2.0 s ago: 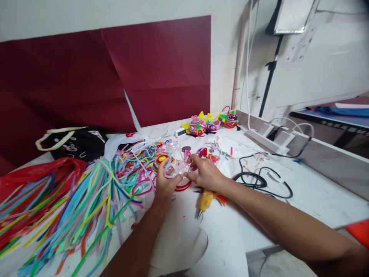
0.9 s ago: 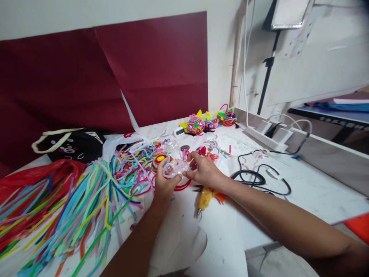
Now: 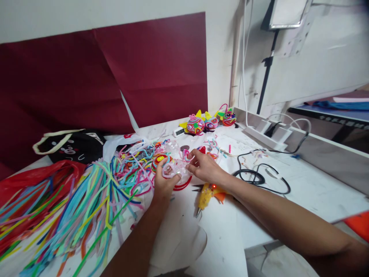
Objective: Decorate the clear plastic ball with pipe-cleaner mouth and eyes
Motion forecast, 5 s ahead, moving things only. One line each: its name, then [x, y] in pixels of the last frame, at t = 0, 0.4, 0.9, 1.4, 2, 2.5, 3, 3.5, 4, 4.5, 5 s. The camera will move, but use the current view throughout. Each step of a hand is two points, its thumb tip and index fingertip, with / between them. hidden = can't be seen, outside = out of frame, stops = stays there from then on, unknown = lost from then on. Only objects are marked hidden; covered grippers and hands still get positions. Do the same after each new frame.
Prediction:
yellow hot glue gun: [206, 196] [206, 196] [206, 196] [206, 196] [211, 190] [206, 190] [203, 162] [203, 152] [200, 154] [200, 157] [198, 158]
right hand: [188, 167]/[188, 161] [190, 164]/[189, 159] [197, 151]/[196, 152] [247, 169]/[244, 168] [232, 197]/[227, 191] [226, 187]/[226, 190] [229, 166]/[227, 167] [213, 165]/[221, 162] [211, 165]/[210, 160] [209, 166]/[210, 162] [208, 169]/[208, 163]

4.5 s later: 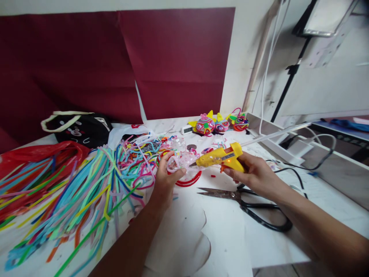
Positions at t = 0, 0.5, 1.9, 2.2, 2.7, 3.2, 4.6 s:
right hand: [224, 169]/[223, 165] [223, 172]/[221, 166] [224, 175]/[220, 168] [224, 175]/[221, 168] [224, 175]/[220, 168] [222, 173]/[222, 169] [222, 170]/[230, 170]

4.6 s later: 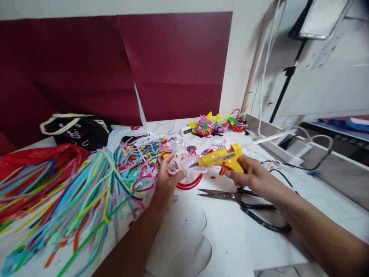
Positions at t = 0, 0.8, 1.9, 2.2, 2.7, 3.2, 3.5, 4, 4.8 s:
clear plastic ball with red and pink pipe cleaners: [187, 169] [187, 169] [185, 170] [184, 169] [182, 167] [179, 162] [181, 164] [186, 165] [178, 159]
yellow hot glue gun: [222, 158] [222, 157] [223, 158] [226, 157] [223, 163] [212, 185] [213, 187] [212, 190] [212, 190]
left hand: [187, 170]/[175, 154] [187, 170]/[175, 154] [183, 168]/[173, 155] [182, 167]/[172, 155] [179, 165]/[169, 154] [175, 163]/[165, 152] [177, 165]/[167, 150] [180, 167]/[167, 149] [174, 164]/[159, 147]
right hand: [222, 171]/[229, 171] [222, 171]/[236, 172] [222, 173]/[230, 175] [225, 171]/[232, 173] [226, 180]/[231, 179] [223, 197]/[225, 198] [224, 196]/[228, 195] [211, 178]/[206, 167] [197, 160]/[196, 166]

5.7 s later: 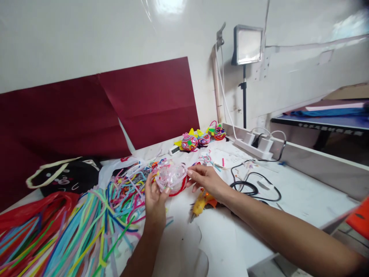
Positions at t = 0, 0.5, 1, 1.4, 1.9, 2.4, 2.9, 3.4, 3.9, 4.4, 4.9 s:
clear plastic ball with red and pink pipe cleaners: [172, 176] [177, 178] [178, 181] [180, 182] [181, 184] [182, 187] [185, 189] [185, 191] stops
left hand: [168, 186]/[152, 173] [173, 187]/[156, 172] [174, 187]/[157, 173] [175, 188]/[160, 174] [174, 189]/[161, 176] [176, 191]/[164, 175] [179, 191]/[167, 174] [178, 192]/[170, 173] [177, 196]/[178, 177] [177, 196]/[181, 180] [177, 196]/[181, 180]
right hand: [186, 172]/[186, 175] [187, 173]/[192, 174] [188, 172]/[194, 176] [187, 175]/[195, 177] [187, 175]/[195, 178] [188, 176]/[196, 179] [189, 176]/[199, 181] [191, 177]/[199, 183] stops

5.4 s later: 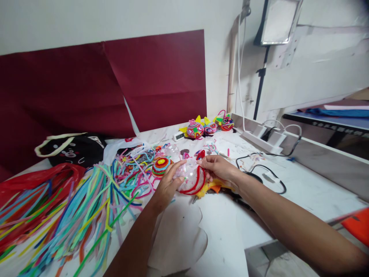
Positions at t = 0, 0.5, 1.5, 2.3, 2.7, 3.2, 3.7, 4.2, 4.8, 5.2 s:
clear plastic ball with red and pink pipe cleaners: [190, 176] [187, 175] [183, 173] stops
yellow hot glue gun: [207, 187] [207, 187] [207, 187] [207, 187] [207, 184] [207, 183] [208, 173] [208, 160] [208, 159] [210, 157]
right hand: [195, 162]/[203, 168] [193, 160]/[201, 167] [196, 167]/[195, 167] [200, 164]/[198, 166] [221, 187]/[218, 182] [221, 185]/[219, 184] [221, 174]/[219, 176] [219, 168]/[219, 169] [216, 172]/[221, 170] [214, 171]/[220, 169]

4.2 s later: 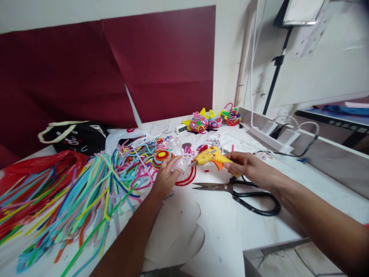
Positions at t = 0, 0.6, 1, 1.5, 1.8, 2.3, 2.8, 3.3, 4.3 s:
right hand: [222, 165]/[222, 166] [218, 169]/[224, 168] [216, 168]/[223, 166] [216, 167]/[225, 162] [215, 169]/[220, 162] [214, 169]/[217, 163] [209, 168]/[213, 163] [208, 169]/[211, 162] [208, 171]/[211, 166]

